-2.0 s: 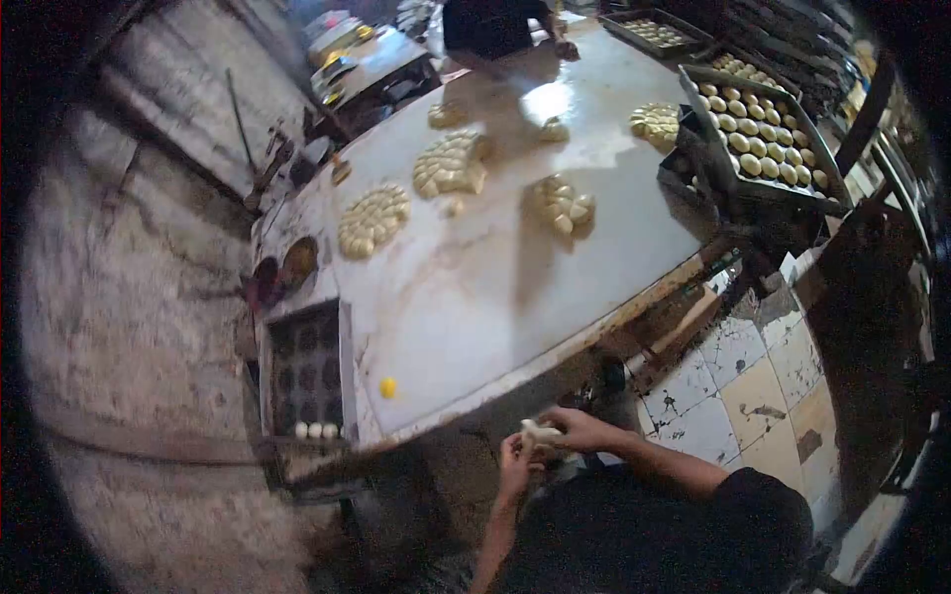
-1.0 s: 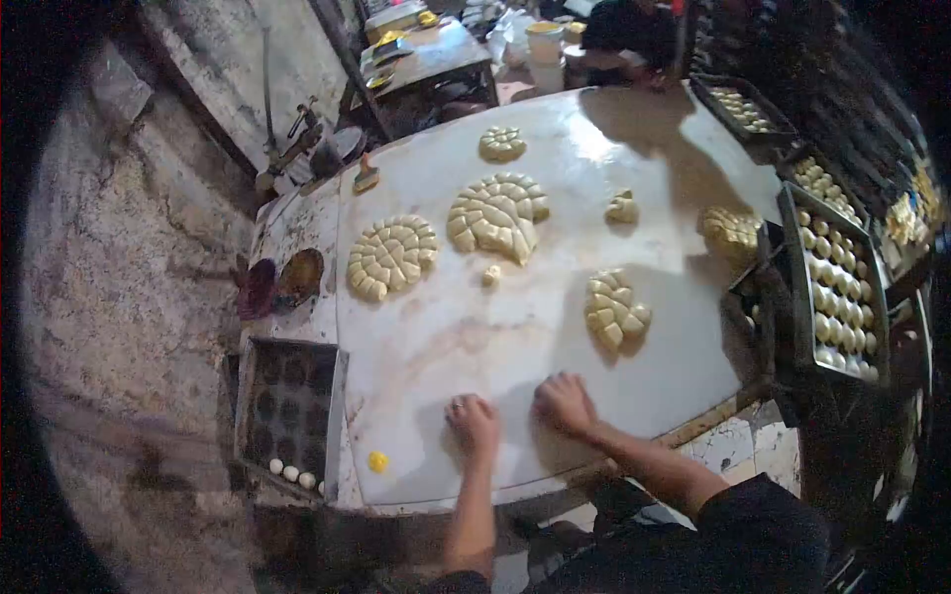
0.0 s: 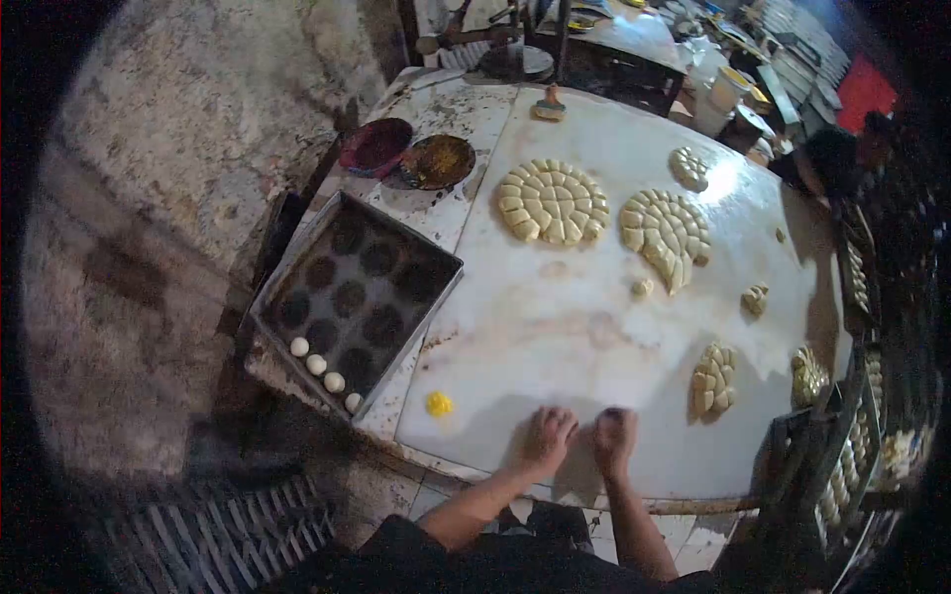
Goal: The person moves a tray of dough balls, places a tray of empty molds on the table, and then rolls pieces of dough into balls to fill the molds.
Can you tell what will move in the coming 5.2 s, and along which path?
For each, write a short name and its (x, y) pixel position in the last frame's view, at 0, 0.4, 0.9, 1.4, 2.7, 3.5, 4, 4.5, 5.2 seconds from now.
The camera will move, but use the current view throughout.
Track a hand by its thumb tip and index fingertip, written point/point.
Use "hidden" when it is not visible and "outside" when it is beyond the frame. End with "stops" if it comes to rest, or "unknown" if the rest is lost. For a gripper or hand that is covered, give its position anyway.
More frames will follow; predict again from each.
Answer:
pale dough ball: hidden hidden hidden hidden hidden hidden hidden (674, 404) (535, 554)
pale dough ball: hidden hidden hidden hidden hidden hidden hidden (685, 406) (538, 562)
left hand: (566, 429)/(564, 422) (571, 429)/(570, 416) (581, 423)/(579, 418) (529, 493)/(501, 480) (304, 471)/(310, 472) (326, 354)/(320, 344) (688, 412)/(675, 396) (684, 411)/(673, 384) (529, 564)/(535, 546)
right hand: (606, 421)/(611, 418) (621, 414)/(629, 411) (615, 440)/(617, 432) (614, 464)/(612, 445) (282, 324)/(285, 319) (595, 465)/(597, 454) (685, 468)/(699, 456) (686, 476)/(702, 462) (536, 564)/(533, 556)

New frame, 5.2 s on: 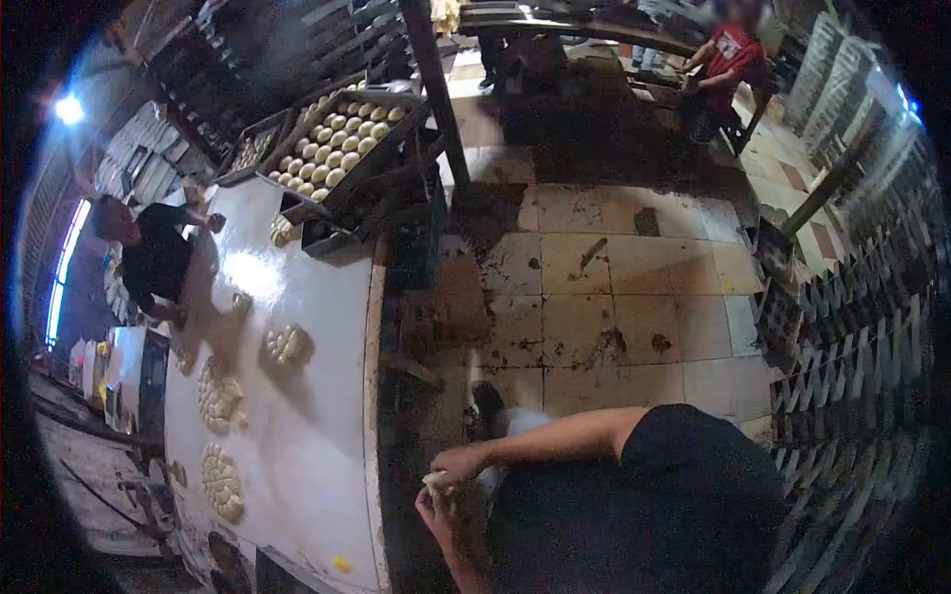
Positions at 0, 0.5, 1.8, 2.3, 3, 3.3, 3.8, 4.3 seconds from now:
pale dough ball: (431, 484) (441, 475) hidden hidden hidden hidden hidden outside
pale dough ball: (440, 478) (459, 475) hidden hidden hidden hidden hidden hidden
left hand: (435, 491)/(428, 483) (444, 480)/(450, 476) (300, 441)/(296, 444) (299, 447)/(299, 452) (334, 476)/(330, 476) (320, 460)/(316, 461) (324, 460)/(320, 464) (359, 516)/(352, 532)
right hand: (430, 486)/(443, 479) (450, 476)/(451, 462) (313, 387)/(308, 380) (307, 398)/(299, 393) (333, 424)/(325, 422) (315, 416)/(310, 413) (334, 420)/(325, 420) (323, 448)/(309, 452)

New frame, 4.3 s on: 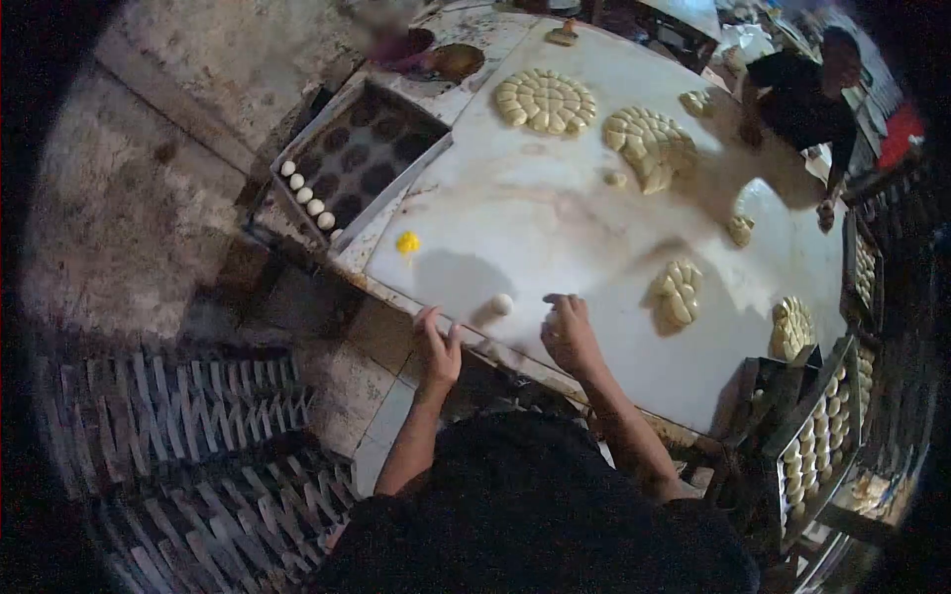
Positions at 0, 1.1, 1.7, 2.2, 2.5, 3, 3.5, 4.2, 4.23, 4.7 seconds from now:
pale dough ball: hidden hidden hidden hidden (684, 278) (552, 326) (377, 339) (495, 355) (505, 341) hidden
pale dough ball: hidden hidden hidden hidden (684, 276) (561, 312) (390, 344) (565, 400) (589, 411) hidden
left hand: (457, 324)/(441, 305) (273, 230)/(279, 227) (356, 201)/(359, 186) (613, 285)/(616, 266) (683, 287)/(672, 264) (563, 320)/(553, 320) (373, 328)/(384, 322) (503, 337)/(488, 338) (511, 327)/(497, 328) (572, 307)/(568, 300)
right hand: (551, 326)/(552, 303) (351, 216)/(361, 203) (554, 336)/(563, 333) (639, 361)/(664, 352) (640, 364)/(666, 353) (632, 366)/(658, 357) (377, 347)/(394, 337) (571, 398)/(574, 398) (589, 404)/(591, 405) (643, 369)/(651, 368)

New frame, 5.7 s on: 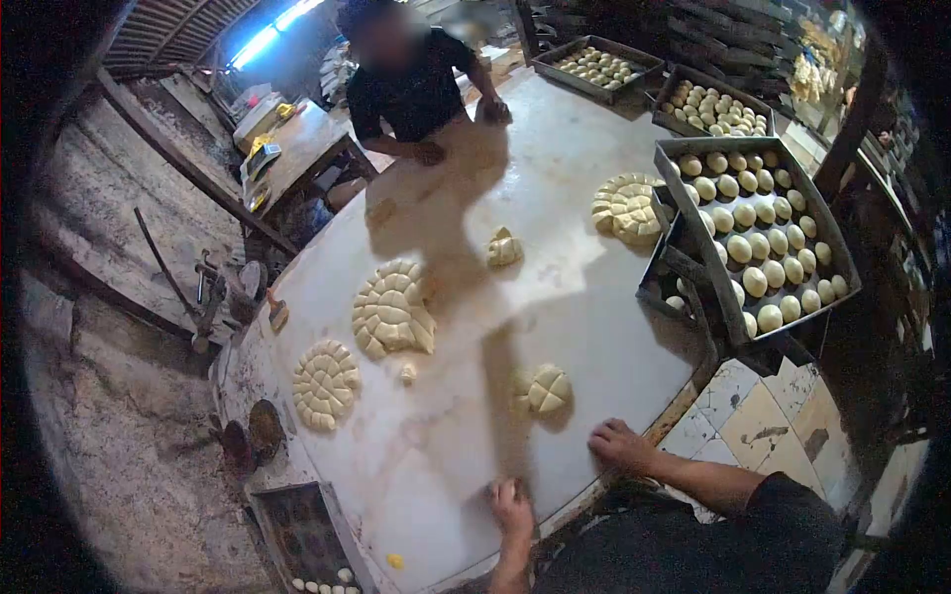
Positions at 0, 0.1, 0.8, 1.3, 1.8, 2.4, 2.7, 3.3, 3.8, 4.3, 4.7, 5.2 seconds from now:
pale dough ball: hidden hidden hidden hidden (477, 518) (353, 560) (336, 560) stops
pale dough ball: hidden hidden hidden hidden (494, 505) (354, 554) (353, 557) stops
pale dough ball: hidden hidden hidden hidden hidden hidden hidden hidden hidden (528, 388) (512, 512) (463, 583)
pale dough ball: hidden hidden hidden hidden hidden hidden hidden hidden hidden hidden (515, 494) (467, 584)
left hand: (509, 482)/(503, 482) (490, 491)/(484, 490) (492, 471)/(486, 472) (500, 489)/(493, 487) (462, 533)/(434, 530) outside outside (342, 581)/(333, 567) (358, 540)/(346, 530) (525, 395)/(519, 371) (503, 503)/(505, 502) (453, 589)/(465, 574)
right hand: (595, 448)/(595, 437) (613, 425)/(614, 415) (586, 416)/(587, 406) (600, 426)/(599, 416) (506, 509)/(484, 495) (362, 568)/(350, 553) (341, 563)/(335, 552) (491, 510)/(491, 500) (613, 436)/(615, 428) (529, 405)/(525, 407) (515, 431)/(520, 424) (460, 591)/(463, 576)

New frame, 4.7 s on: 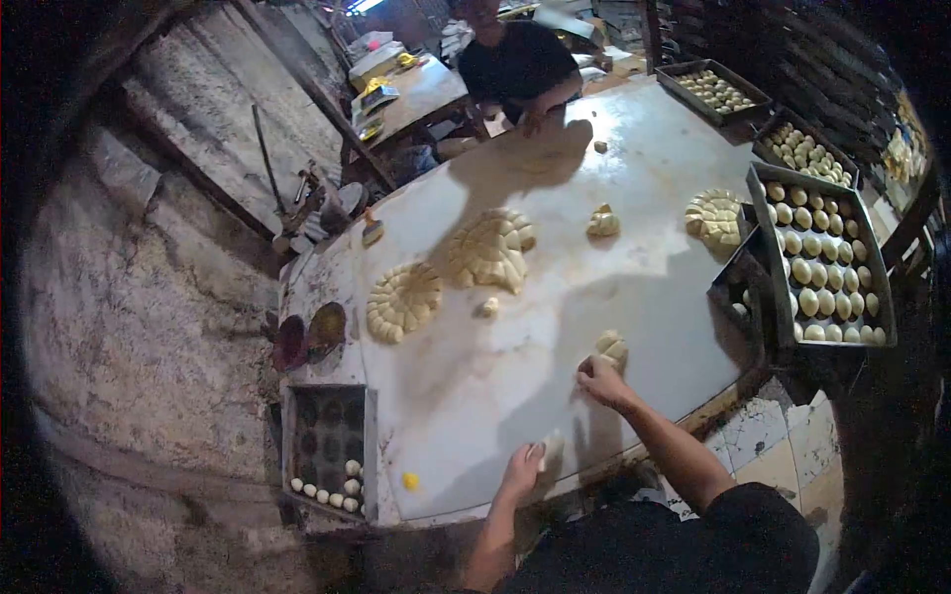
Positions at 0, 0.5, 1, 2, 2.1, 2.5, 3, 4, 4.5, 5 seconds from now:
pale dough ball: (544, 459) (470, 518) hidden hidden hidden hidden (549, 438) (509, 482) (487, 502) hidden
pale dough ball: (553, 443) (475, 518) hidden hidden hidden hidden hidden hidden (494, 513) (480, 528)
left hand: (540, 446)/(540, 449) (459, 520)/(475, 510) (495, 500)/(504, 498) (579, 447)/(573, 446) (550, 433)/(544, 434) (575, 444)/(567, 443) (566, 429)/(558, 425) (581, 443)/(575, 436) (478, 487)/(492, 500) (466, 509)/(482, 520)
right hand: (575, 378)/(580, 375) (466, 523)/(473, 511) (501, 501)/(510, 495) (658, 408)/(654, 398) (666, 383)/(662, 373) (665, 394)/(660, 386) (665, 376)/(664, 369) (668, 397)/(669, 376) (488, 525)/(491, 499) (478, 539)/(478, 527)

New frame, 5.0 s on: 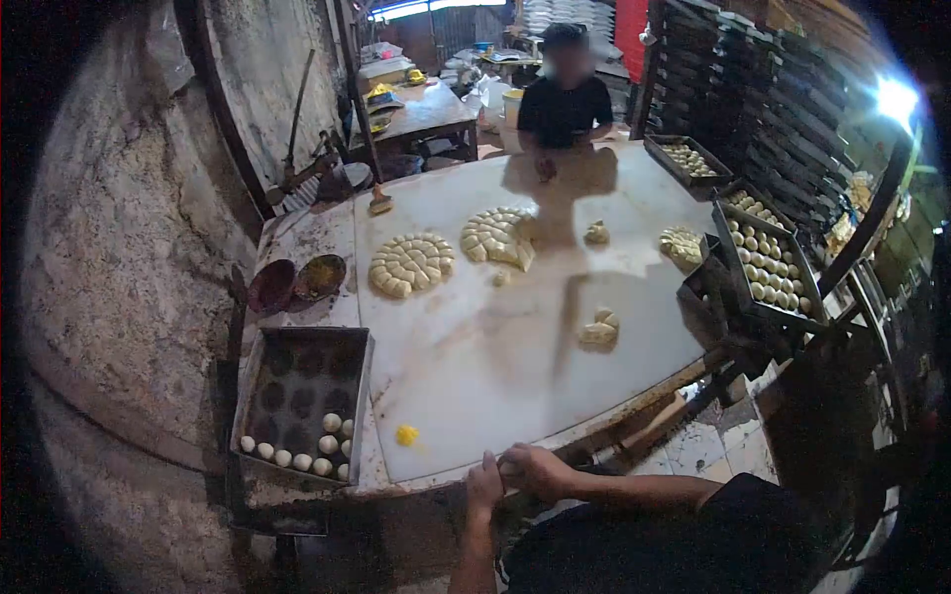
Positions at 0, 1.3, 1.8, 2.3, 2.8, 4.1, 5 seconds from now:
pale dough ball: hidden hidden hidden hidden hidden (393, 393) (321, 390)
pale dough ball: (508, 468) hidden hidden hidden hidden (394, 386) (377, 386)
left hand: (489, 451)/(496, 472) (557, 365)/(552, 362) (561, 372)/(558, 368) (567, 371)/(562, 367) (569, 374)/(564, 374) (360, 441)/(348, 438) (332, 416)/(331, 400)
right hand: (507, 481)/(504, 469) (647, 347)/(653, 340) (635, 344)/(641, 339) (627, 342)/(631, 338) (624, 353)/(625, 345) (408, 398)/(408, 386) (490, 390)/(482, 380)

